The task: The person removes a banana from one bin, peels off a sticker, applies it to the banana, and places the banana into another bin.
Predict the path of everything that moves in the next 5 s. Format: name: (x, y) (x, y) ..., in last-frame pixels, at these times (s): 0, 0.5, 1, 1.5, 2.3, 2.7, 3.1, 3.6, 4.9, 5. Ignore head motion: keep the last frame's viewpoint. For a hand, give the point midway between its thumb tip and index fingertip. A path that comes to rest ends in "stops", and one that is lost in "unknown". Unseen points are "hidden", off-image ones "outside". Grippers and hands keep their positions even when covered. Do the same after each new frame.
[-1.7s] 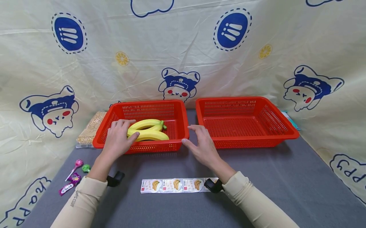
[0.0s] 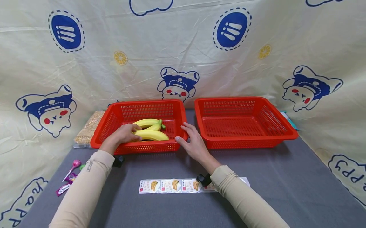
yellow banana: (148, 134) (150, 135) (148, 131) (147, 123) (148, 136) (153, 153) (163, 159) (181, 159) (189, 161) (189, 162)
left hand: (149, 133) (152, 134) (150, 130) (144, 124) (139, 141) (145, 158) (157, 163) (174, 161) (185, 160) (186, 161)

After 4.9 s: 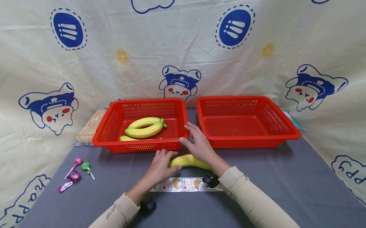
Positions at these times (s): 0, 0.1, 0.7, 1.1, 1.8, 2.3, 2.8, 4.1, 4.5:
white sticker with banana picture: hidden hidden (235, 184) (235, 184) (235, 184) (235, 184) (235, 184) (236, 184) (227, 177)
left hand: (186, 160) (188, 160) (208, 175) (219, 181) (222, 183) (222, 183) (223, 183) (222, 182) (217, 173)
right hand: (189, 132) (191, 134) (218, 158) (236, 171) (242, 180) (242, 182) (242, 184) (243, 181) (233, 176)

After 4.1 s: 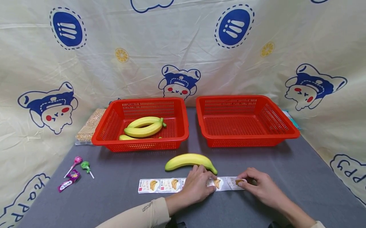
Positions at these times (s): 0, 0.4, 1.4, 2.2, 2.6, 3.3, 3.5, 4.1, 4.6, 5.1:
white sticker with banana picture: (236, 182) (226, 176) (196, 168) (189, 157) stops
left hand: (222, 182) (217, 172) (199, 165) (191, 155) (191, 155) (191, 156) (190, 156) stops
right hand: (243, 180) (232, 175) (209, 166) (201, 158) (201, 158) (202, 157) (201, 157) (203, 156) (197, 157) (198, 160)

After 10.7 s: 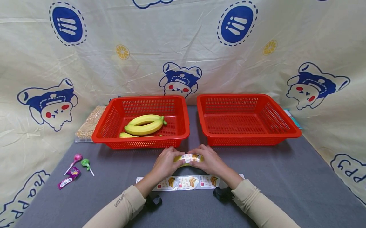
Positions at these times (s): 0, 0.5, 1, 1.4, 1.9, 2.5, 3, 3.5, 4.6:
left hand: (192, 157) (192, 157) (192, 157) (196, 158) (194, 157) (195, 157) (194, 158) (189, 159) (183, 161)

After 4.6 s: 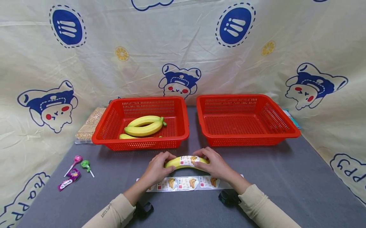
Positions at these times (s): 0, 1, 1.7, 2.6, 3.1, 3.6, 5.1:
yellow banana: (189, 161) (190, 162) (190, 162) (216, 134) (233, 118) (240, 121) (233, 133)
white sticker with banana picture: (190, 160) (189, 160) (190, 161) (213, 132) (230, 117) (237, 119) (231, 131)
left hand: (182, 162) (182, 162) (182, 163) (202, 136) (220, 120) (228, 122) (227, 129)
right hand: (200, 159) (247, 143) (252, 136) stops

